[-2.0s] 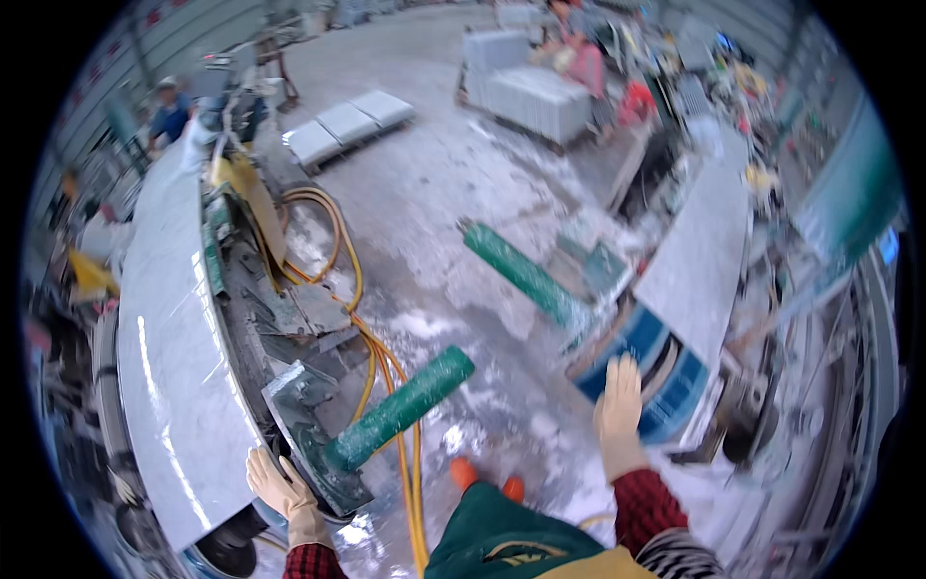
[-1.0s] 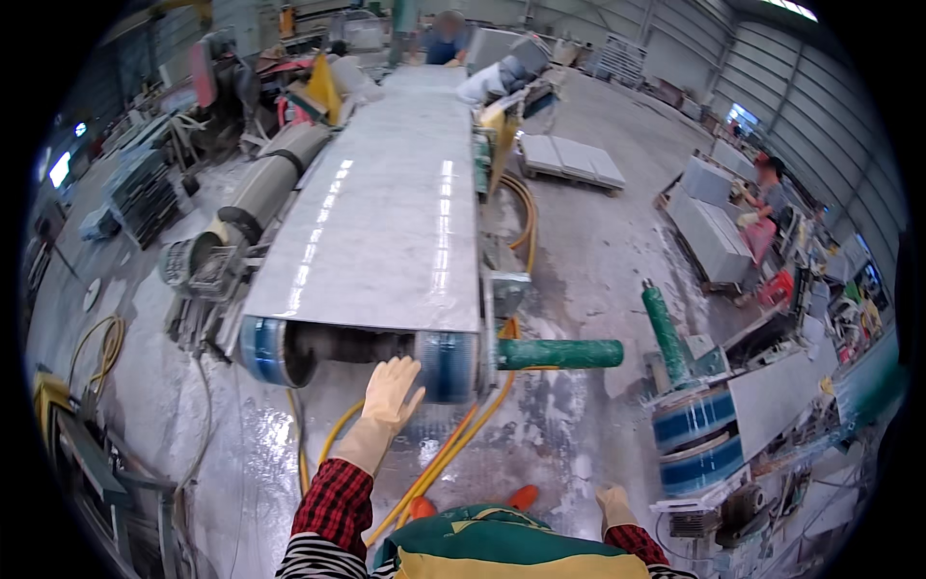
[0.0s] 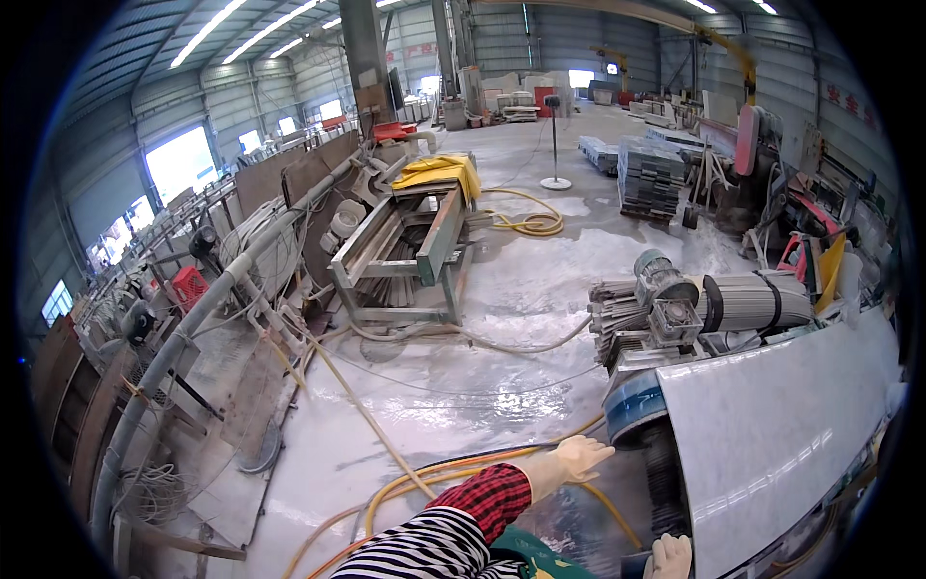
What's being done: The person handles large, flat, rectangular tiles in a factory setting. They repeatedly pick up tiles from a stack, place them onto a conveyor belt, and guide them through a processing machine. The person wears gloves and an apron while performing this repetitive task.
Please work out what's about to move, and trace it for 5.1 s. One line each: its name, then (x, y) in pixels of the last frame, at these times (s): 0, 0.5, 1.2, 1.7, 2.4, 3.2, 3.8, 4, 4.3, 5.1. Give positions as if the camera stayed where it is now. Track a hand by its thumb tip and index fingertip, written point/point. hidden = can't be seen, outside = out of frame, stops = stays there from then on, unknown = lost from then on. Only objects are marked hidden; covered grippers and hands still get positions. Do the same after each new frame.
left hand: (593, 476)/(612, 448) (640, 467)/(672, 440) (680, 467)/(712, 460) (684, 468)/(710, 464) (680, 466)/(707, 462) (675, 462)/(698, 458) (671, 460)/(693, 458) (668, 460)/(692, 458) (666, 460)/(690, 459) (655, 463)/(687, 457)
right hand: (653, 554)/(658, 540) (644, 552)/(656, 538) (646, 540)/(649, 541) (678, 530)/(714, 515) (675, 538)/(707, 519) (680, 522)/(702, 508) (674, 522)/(698, 507) stops

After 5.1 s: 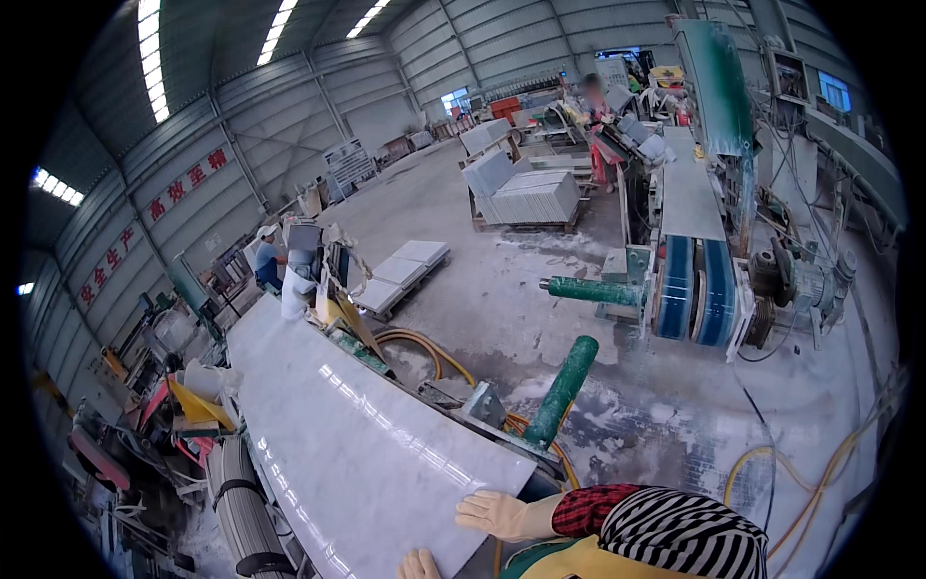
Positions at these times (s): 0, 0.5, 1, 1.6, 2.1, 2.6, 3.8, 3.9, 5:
white polished marble tile: (408, 507) (408, 507) (408, 507) (408, 507) (408, 507) (408, 507) (442, 533) (454, 542) (455, 532)
left hand: (446, 573)/(420, 552) (444, 578)/(425, 556) outside/(426, 558) outside/(434, 559) (453, 578)/(437, 559) outside/(438, 562) outside outside/(447, 570) (359, 550)/(347, 559)
right hand: (482, 528)/(459, 519) (487, 528)/(464, 522) (487, 531)/(465, 524) (491, 530)/(470, 525) (497, 530)/(471, 527) (500, 537)/(468, 520) (508, 520)/(517, 532) (514, 525)/(521, 534) (511, 539)/(511, 551)

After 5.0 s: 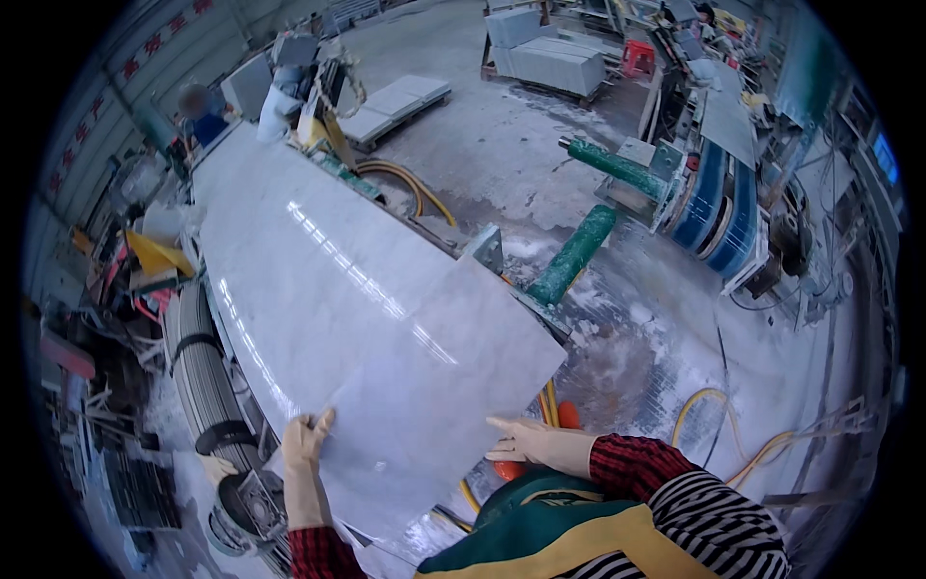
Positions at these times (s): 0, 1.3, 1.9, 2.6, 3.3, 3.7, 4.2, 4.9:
white polished marble tile: (434, 394) (700, 232) (708, 246) (715, 225) (722, 199) (727, 184) (727, 178) (726, 186)
left hand: (331, 415)/(317, 424) (641, 242)/(632, 261) (644, 247)/(640, 264) (655, 222)/(645, 225) (667, 237)/(668, 255) (681, 216)/(683, 231) (681, 214)/(684, 220) (690, 219)/(694, 236)
right hand: (504, 414)/(496, 426) (733, 227)/(730, 237) (742, 281)/(727, 277) (724, 307)/(714, 316) (729, 288)/(710, 292) (739, 265)/(720, 271) (743, 253)/(724, 262) (749, 259)/(731, 268)

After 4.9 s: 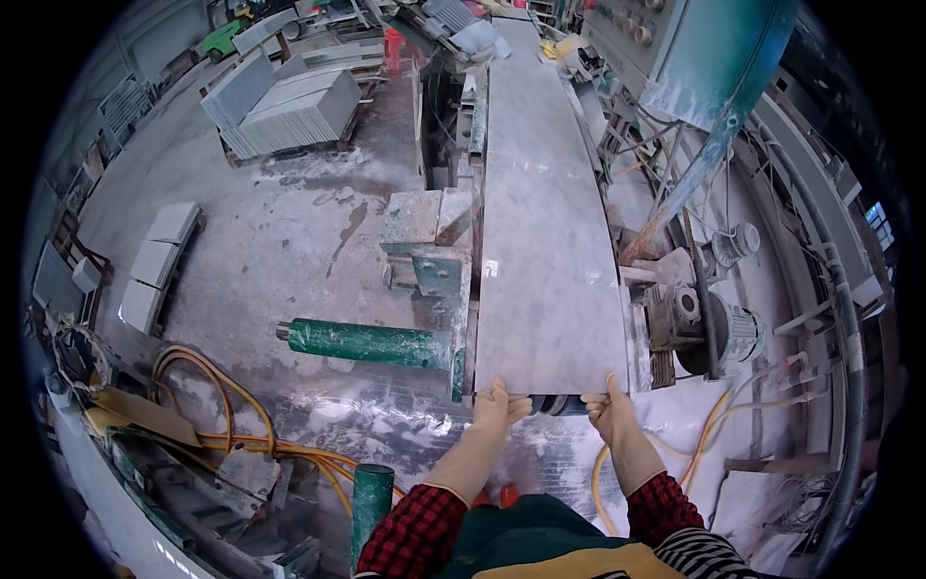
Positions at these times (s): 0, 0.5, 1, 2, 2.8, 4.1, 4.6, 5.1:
white polished marble tile: (550, 275) (542, 247) (539, 226) (540, 242) (544, 258) (544, 259) (542, 251) (539, 242)
left hand: (500, 377)/(516, 391) (517, 342)/(510, 312) (536, 342)/(527, 311) (528, 317)/(523, 284) (333, 511)/(319, 493) (337, 569)/(321, 558) outside outside
right hand: (615, 371)/(590, 391) (543, 268)/(551, 248) (492, 161)/(500, 145) (567, 216)/(581, 196) (583, 341)/(593, 319) (594, 312)/(592, 293) (617, 310)/(616, 297) (612, 311)/(609, 296)

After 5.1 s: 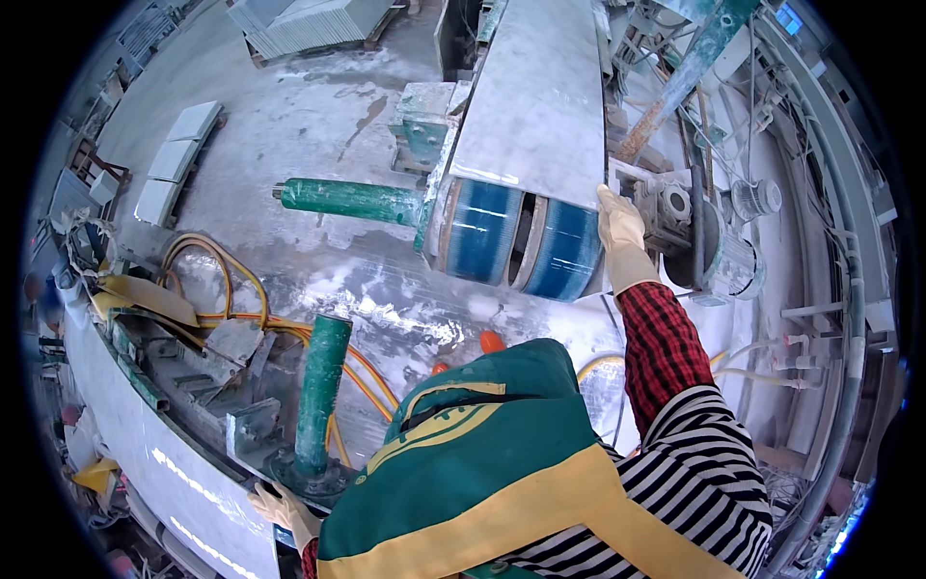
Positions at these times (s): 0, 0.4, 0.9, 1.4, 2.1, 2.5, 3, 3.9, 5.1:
white polished marble tile: (535, 123) (530, 92) stops
left hand: (272, 480)/(254, 481) (279, 482)/(260, 483) (282, 474)/(267, 482) (285, 474)/(273, 476) (317, 489)/(303, 481) (321, 478)/(308, 471) (281, 505)/(267, 506) (271, 486)/(252, 488) (284, 553)/(270, 549)
right hand: (605, 205)/(604, 190) (550, 234)/(560, 207) (539, 234)/(556, 203) (503, 189)/(479, 202) (453, 163)/(427, 160) (454, 152)/(436, 149) (467, 174)/(449, 179) (468, 258)/(461, 261) (506, 403)/(503, 396)

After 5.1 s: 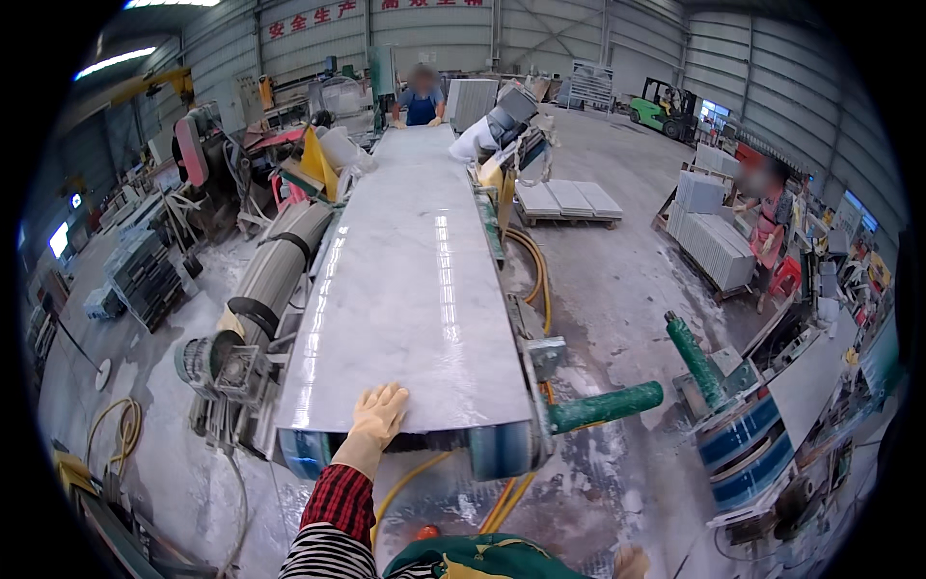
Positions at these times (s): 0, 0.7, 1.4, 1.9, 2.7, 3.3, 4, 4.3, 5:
left hand: (404, 411)/(407, 394) (347, 408)/(346, 389) (302, 353)/(310, 342) (307, 350)/(310, 345) (284, 431)/(279, 407) (288, 399)/(288, 382) (315, 325)/(316, 317) (378, 442)/(381, 398) (383, 456)/(390, 421)
right hand: (636, 538)/(630, 537) (471, 462)/(471, 465) (517, 499)/(517, 500) (528, 505)/(528, 506) (510, 495)/(507, 496) (522, 484)/(518, 485) (533, 490)/(528, 489) (491, 482)/(487, 479) (517, 505)/(513, 507)

